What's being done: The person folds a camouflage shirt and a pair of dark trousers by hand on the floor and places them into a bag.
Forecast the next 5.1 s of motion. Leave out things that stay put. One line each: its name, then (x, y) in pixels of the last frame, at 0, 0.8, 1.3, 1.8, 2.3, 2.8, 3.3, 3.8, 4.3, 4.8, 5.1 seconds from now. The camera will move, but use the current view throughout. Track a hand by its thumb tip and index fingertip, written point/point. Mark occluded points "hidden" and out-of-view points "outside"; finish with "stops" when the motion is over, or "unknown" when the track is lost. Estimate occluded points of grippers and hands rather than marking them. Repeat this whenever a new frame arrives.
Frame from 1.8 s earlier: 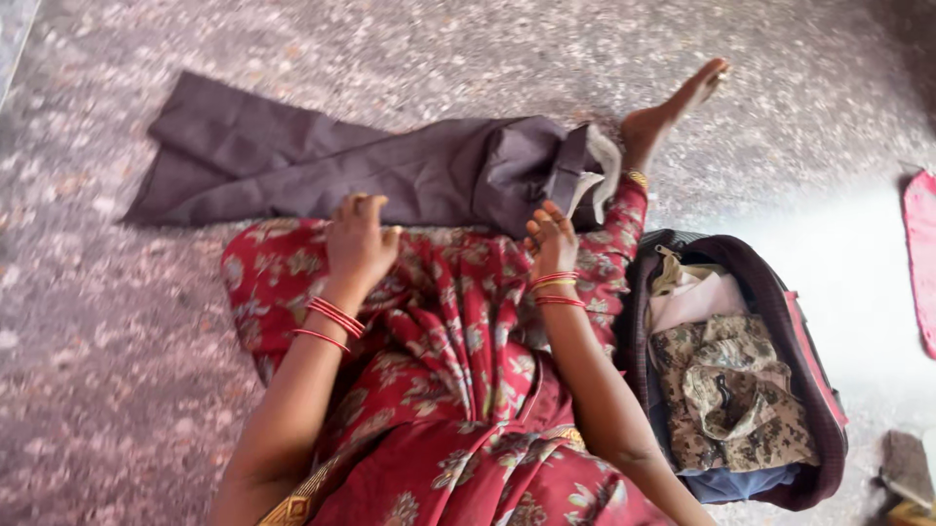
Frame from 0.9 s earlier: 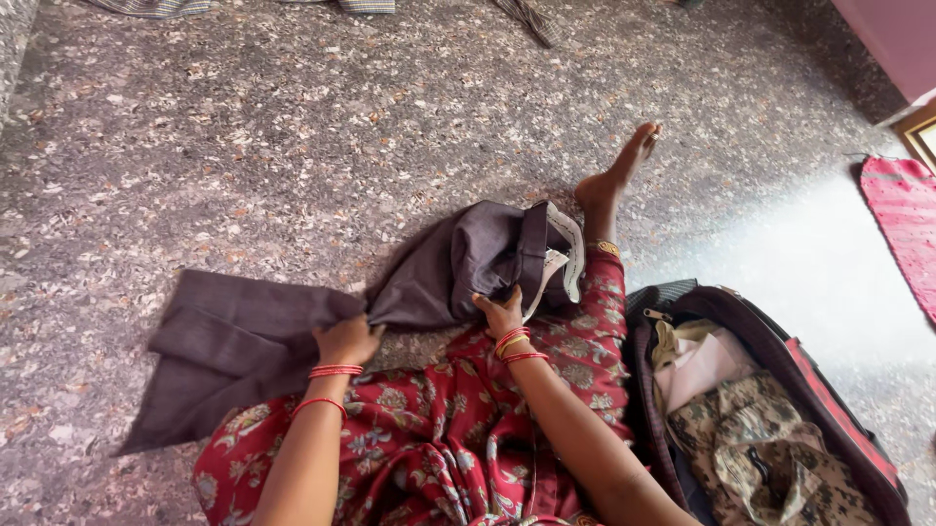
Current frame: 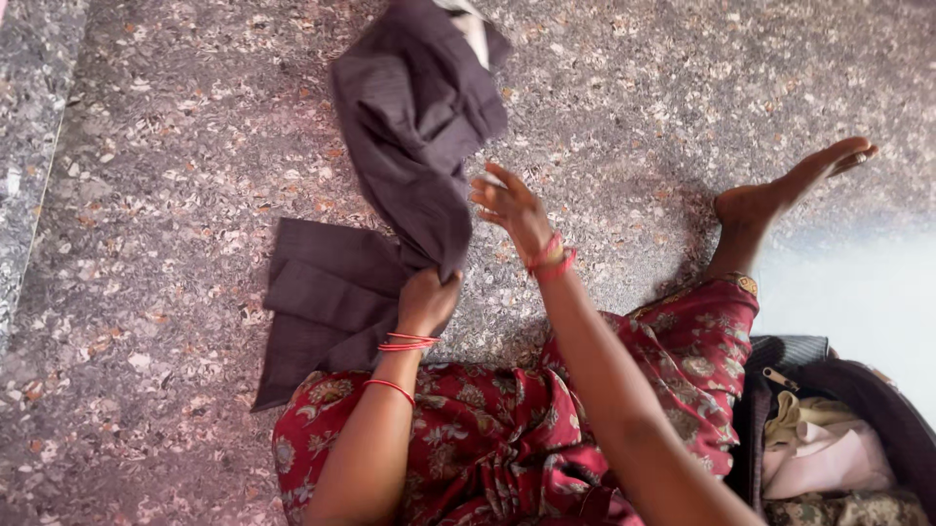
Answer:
dark purple-grey trousers: (412, 212) (361, 219) (408, 243) (408, 243) (408, 243) (408, 243) (416, 249) (461, 285) (439, 289) (448, 307) (446, 312)
left hand: (459, 277)/(445, 285) (380, 251)/(391, 226) (536, 378)/(493, 386) (569, 499)/(583, 490) (526, 440)/(528, 423) (512, 446)/(512, 433) (493, 363)/(489, 359) (556, 419)/(561, 368) (492, 321)/(490, 314) (483, 314)/(486, 308) (477, 315)/(478, 304)
right hand: (490, 199)/(493, 173) (562, 404)/(563, 388) (645, 453)/(644, 449) (611, 465)/(607, 459) (632, 437)/(616, 424) (506, 460)/(499, 452) (517, 350)/(544, 305) (567, 393)/(559, 384) (563, 388)/(581, 366) (608, 394)/(603, 388) (637, 386)/(644, 363)

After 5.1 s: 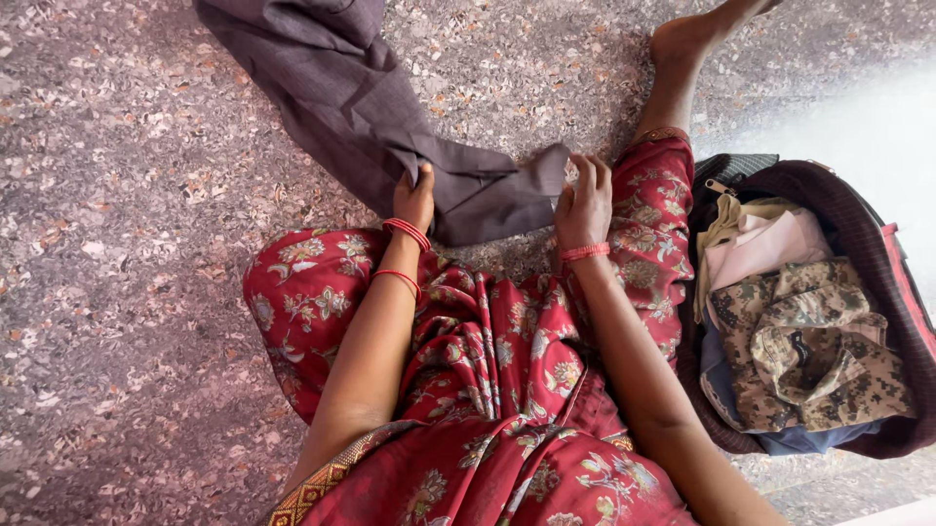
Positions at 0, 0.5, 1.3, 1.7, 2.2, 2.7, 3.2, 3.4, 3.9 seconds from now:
dark purple-grey trousers: (366, 117) (366, 111) (375, 102) (375, 106) (376, 100) (371, 97) (366, 98) stops
left hand: (425, 163)/(429, 157) (435, 171)/(414, 144) (466, 191)/(487, 192) (488, 207)/(499, 203) (486, 201)/(495, 226) (461, 186)/(473, 177) (499, 211)/(515, 199) (510, 227)/(519, 213) (510, 222)/(518, 208)
right hand: (569, 185)/(572, 159) (528, 226)/(530, 211) (514, 204)/(521, 192) (529, 196)/(532, 182) (485, 251)/(487, 243) (512, 256)/(485, 250) (529, 210)/(518, 209) (531, 207)/(522, 205) (507, 223)/(522, 174)

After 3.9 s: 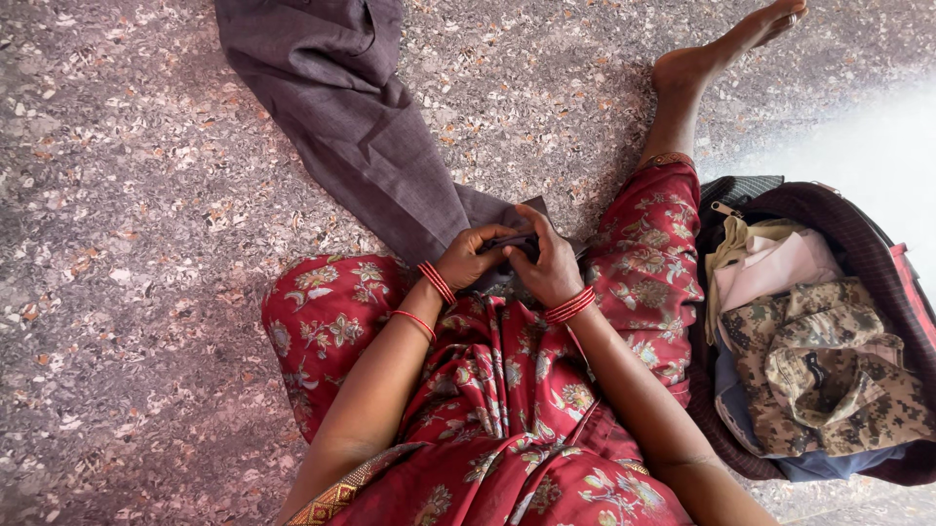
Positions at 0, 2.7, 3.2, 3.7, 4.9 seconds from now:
dark purple-grey trousers: (373, 142) (455, 288) (396, 241) (400, 231) (343, 186)
left hand: (513, 250)/(521, 237) (211, 369)/(155, 314) (93, 311)/(70, 257) (73, 114)/(29, 37) (215, 244)/(127, 223)

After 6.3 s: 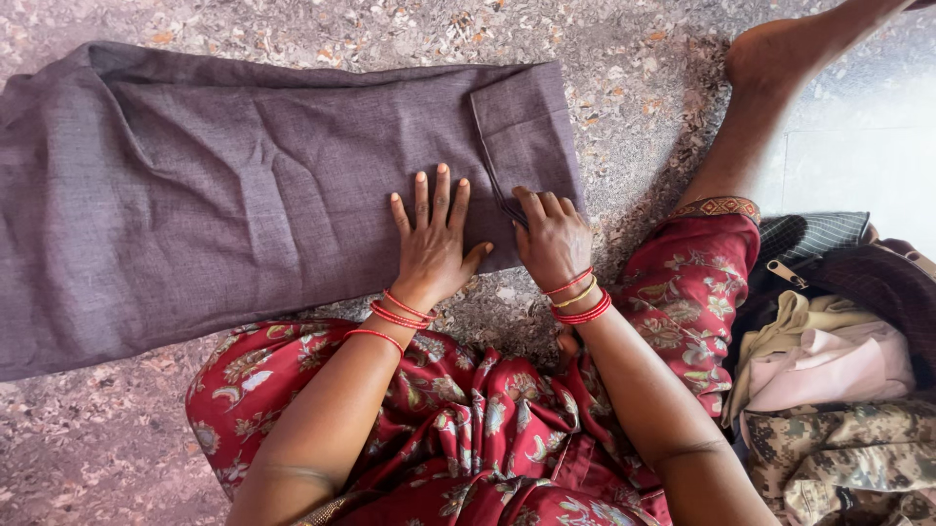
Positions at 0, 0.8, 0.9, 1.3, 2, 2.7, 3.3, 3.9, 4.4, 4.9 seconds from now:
dark purple-grey trousers: (285, 197) (285, 195) (284, 196) (281, 195) (352, 193) (321, 199) (322, 201) (326, 199) (384, 182) (360, 184)
left hand: (489, 250)/(461, 180) (487, 251)/(460, 183) (487, 251)/(460, 182) (486, 250)/(459, 181) (479, 239)/(442, 175) stops
right hand: (520, 222)/(518, 188) (520, 184)/(544, 181) (526, 182)/(546, 190) (572, 199)/(616, 192) (664, 164)/(685, 158) (530, 215)/(521, 186) (513, 190)/(542, 148) (597, 187)/(626, 190) (637, 174)/(659, 169) (546, 226)/(546, 194)

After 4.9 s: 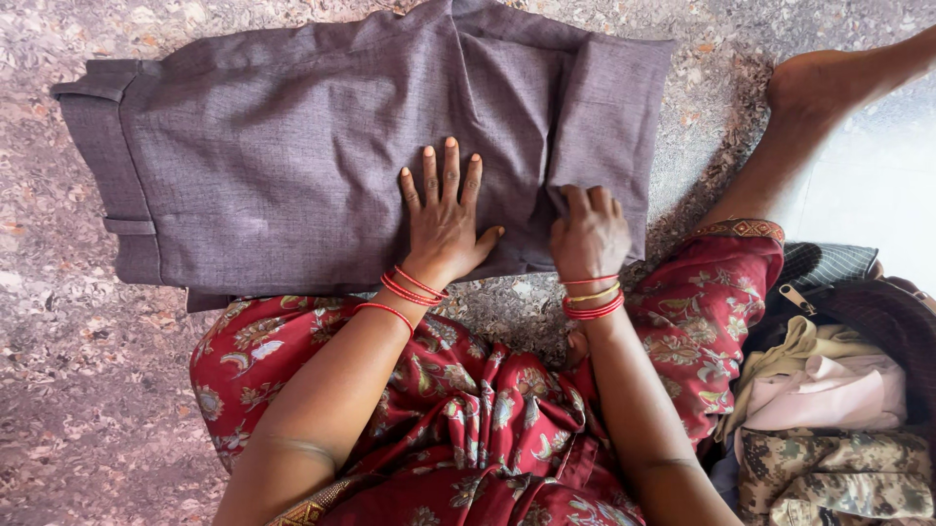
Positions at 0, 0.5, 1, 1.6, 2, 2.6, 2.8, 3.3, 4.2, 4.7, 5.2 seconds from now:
dark purple-grey trousers: (380, 153) (375, 153) (394, 148) (411, 100) (379, 111) (385, 91) (421, 108) (459, 106) (402, 137) (482, 150) (442, 161)
left hand: (500, 233)/(472, 155) (501, 233)/(474, 155) (502, 225)/(475, 151) (162, 98)/(137, 63) (220, 115)/(239, 124) (291, 111)/(286, 95) (281, 89)/(307, 123) (255, 111)/(219, 98) (352, 138)/(293, 93) (426, 159)/(403, 118) (429, 155)/(412, 121)
right hand: (564, 220)/(569, 188) (533, 235)/(540, 209) (538, 157)/(573, 109) (419, 168)/(416, 125) (365, 100)/(392, 99) (349, 176)/(340, 159) (328, 259)/(327, 231) (411, 172)/(439, 116) (614, 203)/(653, 200) (676, 162)/(684, 154) (514, 237)/(506, 222)

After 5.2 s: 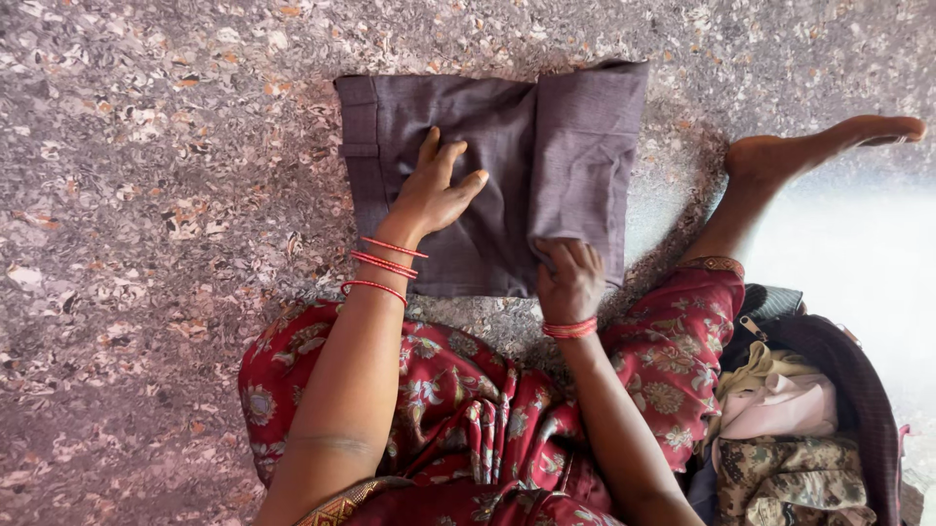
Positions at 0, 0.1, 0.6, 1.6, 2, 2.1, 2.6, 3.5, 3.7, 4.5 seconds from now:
dark purple-grey trousers: (490, 183) (492, 178) (487, 170) (520, 142) (513, 169) (504, 207) (493, 207) (486, 198) (500, 195) (497, 216)
left hand: (484, 176)/(460, 142) (483, 175)/(458, 143) (441, 169)/(409, 121) (473, 181)/(489, 165) (491, 191)/(477, 170) (494, 183)/(487, 168) (437, 115)/(429, 164) (426, 147)/(410, 133) (503, 189)/(508, 151) (527, 222)/(490, 153)
right hand: (549, 259)/(543, 245) (555, 265)/(548, 252) (478, 205)/(512, 170) (515, 274)/(504, 227) (558, 303)/(519, 270) (579, 334)/(531, 297) (602, 163)/(614, 129) (565, 201)/(578, 194) (570, 205)/(592, 186) (537, 210)/(582, 167)

